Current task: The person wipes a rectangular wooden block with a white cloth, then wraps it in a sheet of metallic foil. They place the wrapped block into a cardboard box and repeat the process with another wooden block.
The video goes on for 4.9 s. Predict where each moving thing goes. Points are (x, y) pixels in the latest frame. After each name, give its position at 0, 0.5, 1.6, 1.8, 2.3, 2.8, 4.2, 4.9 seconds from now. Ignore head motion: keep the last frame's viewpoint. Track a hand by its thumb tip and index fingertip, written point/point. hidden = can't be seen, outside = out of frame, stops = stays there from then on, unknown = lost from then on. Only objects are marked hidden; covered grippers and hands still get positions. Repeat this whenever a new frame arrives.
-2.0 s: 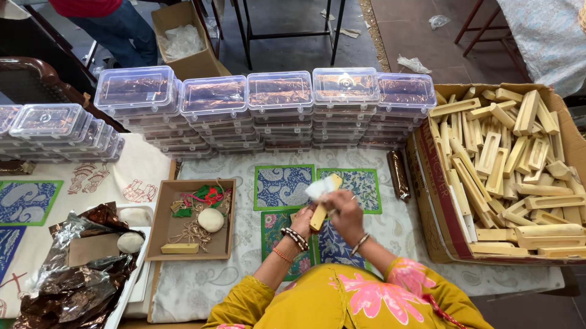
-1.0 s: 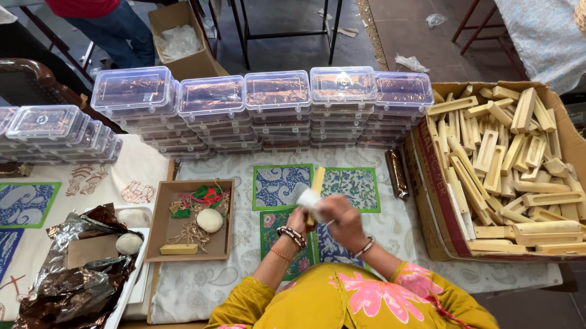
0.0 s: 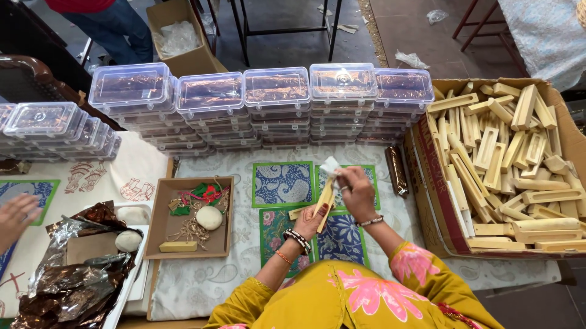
white cloth: (331, 168) (326, 181) (346, 197) (322, 205) (316, 197) (344, 163) (304, 199) (317, 148)
grooved wooden block: (325, 203) (320, 207) (280, 196) stops
grooved wooden block: (301, 212) hidden (322, 193) (333, 192) (323, 191) (331, 195) (321, 181) (325, 150)
left hand: (326, 206)/(330, 212) (312, 200)/(321, 203) (313, 205)/(311, 202) (317, 205)/(321, 205) (309, 199)/(315, 199) (320, 195)/(325, 200) (298, 195)/(310, 193) (308, 157)/(316, 161)
right hand: (341, 180)/(337, 172) (335, 196)/(327, 189) (353, 203)/(354, 198) (328, 218)/(325, 210) (328, 208)/(324, 203) (348, 174)/(348, 169) (323, 207)/(313, 199) (327, 161)/(320, 154)

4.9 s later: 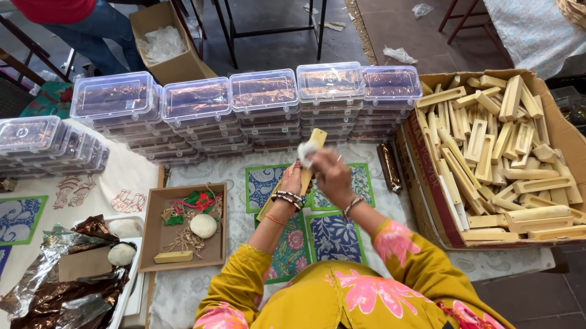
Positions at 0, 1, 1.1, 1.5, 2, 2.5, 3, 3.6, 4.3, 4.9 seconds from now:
white cloth: (307, 152) (302, 162) (312, 149) (324, 141) (342, 122) (344, 130) (328, 138) (331, 154) (319, 165) (309, 174)
grooved wooden block: (268, 204) (268, 204) (268, 204) (268, 204) (268, 204) (268, 204) (268, 204) (268, 204) (278, 195) (317, 160)
grooved wooden block: (311, 157) (315, 159) (319, 163) (313, 155) (322, 166) (325, 174) (319, 177) (319, 187) (302, 194) hidden
left hand: (299, 160)/(308, 164) (302, 162)/(310, 156) (306, 162)/(314, 160) (306, 154)/(320, 159) (313, 162)/(322, 163) (327, 178)/(327, 169) (311, 162)/(321, 175) (315, 175)/(320, 180) (284, 207)/(269, 193) (298, 171)/(307, 170)
right hand: (318, 164)/(310, 158) (326, 167)/(316, 164) (324, 162)/(315, 158) (334, 149)/(332, 151) (346, 128)/(347, 127) (345, 136)/(346, 131) (336, 156)/(327, 147) (335, 170)/(331, 162) (359, 189)/(359, 185) (314, 184)/(310, 177)

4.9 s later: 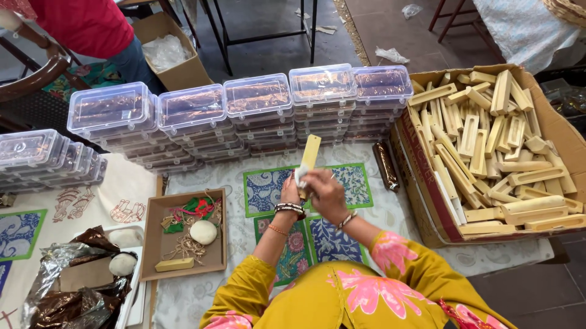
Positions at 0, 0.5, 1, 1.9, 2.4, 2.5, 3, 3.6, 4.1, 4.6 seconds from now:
white cloth: (301, 176) (301, 174) (329, 144) (306, 168) (299, 183) (316, 157) (303, 181) (300, 186) (329, 154) (337, 141)
grooved wooden block: (309, 163) (302, 163) (307, 172) (309, 171) (311, 170) (318, 178) (308, 167) (306, 172) (307, 177) (316, 185)
left hand: (292, 174)/(300, 174) (291, 172)/(303, 176) (303, 177)/(310, 176) (295, 174)/(307, 173) (291, 179)/(303, 171) (306, 178)/(316, 180) (298, 174)/(309, 176) (296, 176)/(305, 172) (298, 178)/(307, 175) (317, 186)/(321, 188)
right hand: (307, 186)/(302, 180) (312, 187)/(305, 180) (333, 156)/(334, 152) (312, 178)/(309, 171) (308, 195)/(303, 190) (327, 170)/(321, 165) (311, 192)/(308, 186) (310, 196)/(308, 190) (332, 166)/(334, 160) (339, 154)/(340, 146)

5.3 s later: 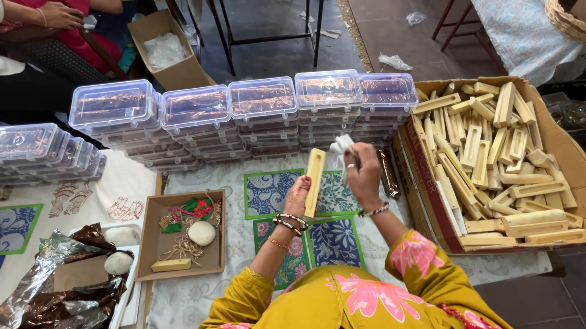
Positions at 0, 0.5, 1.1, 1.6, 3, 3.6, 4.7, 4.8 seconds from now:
white cloth: (342, 147) (329, 150) (327, 153) (305, 187) (305, 188) (320, 173) (332, 160) (339, 156)
grooved wooden block: (314, 183) (317, 190) (317, 190) (310, 177) (314, 183) (311, 195) (320, 200) (319, 199)
left hand: (308, 178)/(317, 180) (308, 183)/(320, 189) (310, 183)/(318, 189) (296, 178)/(307, 179) (300, 187)/(309, 188) (305, 190)/(313, 189) (311, 191)/(323, 208) (316, 195)/(326, 202)
right hand: (346, 153)/(349, 148) (329, 162)/(331, 155) (326, 168)/(327, 161) (305, 201)/(306, 195) (308, 206)/(305, 197) (324, 186)/(325, 179) (330, 177)/(330, 166) (337, 168)/(338, 163)

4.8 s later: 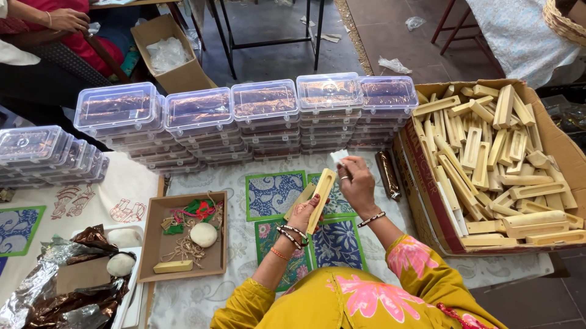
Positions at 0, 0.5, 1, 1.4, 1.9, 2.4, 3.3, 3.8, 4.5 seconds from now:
white cloth: (340, 157) (320, 186) (377, 185) (419, 184) (468, 183) hidden hidden hidden (465, 220)
grooved wooden block: (320, 200) (313, 208) (293, 202) (289, 206) (284, 210) (285, 212) (276, 211) (282, 212) (304, 212)
left hand: (317, 196)/(327, 203) (304, 196)/(313, 195) (293, 199)/(296, 204) (289, 203)/(291, 208) (285, 207)/(285, 213) (287, 209)/(287, 214) (278, 208)/(279, 213) (283, 210)/(284, 216) (301, 218)/(300, 211)
right hand: (338, 169)/(338, 164) (319, 200)/(319, 192) (349, 215)/(349, 206) (360, 206)/(356, 200) (468, 184)/(474, 184) (452, 212)/(450, 205) (449, 208)/(455, 203) (437, 213)/(443, 198) (399, 195)/(403, 181)

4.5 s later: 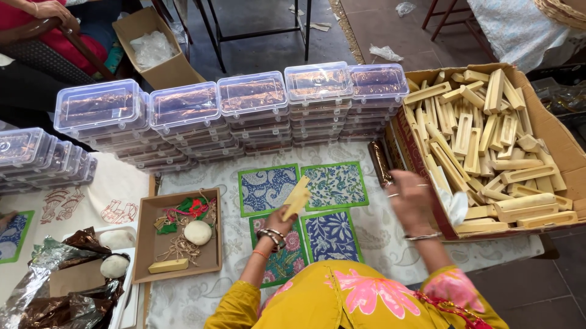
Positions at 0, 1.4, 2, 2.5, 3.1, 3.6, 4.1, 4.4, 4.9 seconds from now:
grooved wooden block: (296, 207) (294, 180) (308, 167) (313, 211) (309, 229) stops
grooved wooden block: (296, 192) (338, 189) (316, 166) (314, 207) (308, 224) stops
metallic foil sheet: (66, 310) (66, 310) (66, 310) (66, 310) (66, 310) (66, 310) (66, 310) (59, 323) (60, 316)
left hand: (294, 213)/(292, 207) (295, 194)/(294, 189) (315, 187)/(307, 172) (297, 205)/(293, 196) (300, 235)/(301, 218) (297, 232)/(298, 216) (153, 259)/(121, 256) (123, 292)/(117, 307) (119, 291)/(115, 301)
right hand: (389, 186)/(393, 172) (344, 196)/(340, 199) (316, 178)/(316, 172) (330, 217)/(326, 203) (322, 235)/(321, 219) (327, 229)/(321, 215) stops

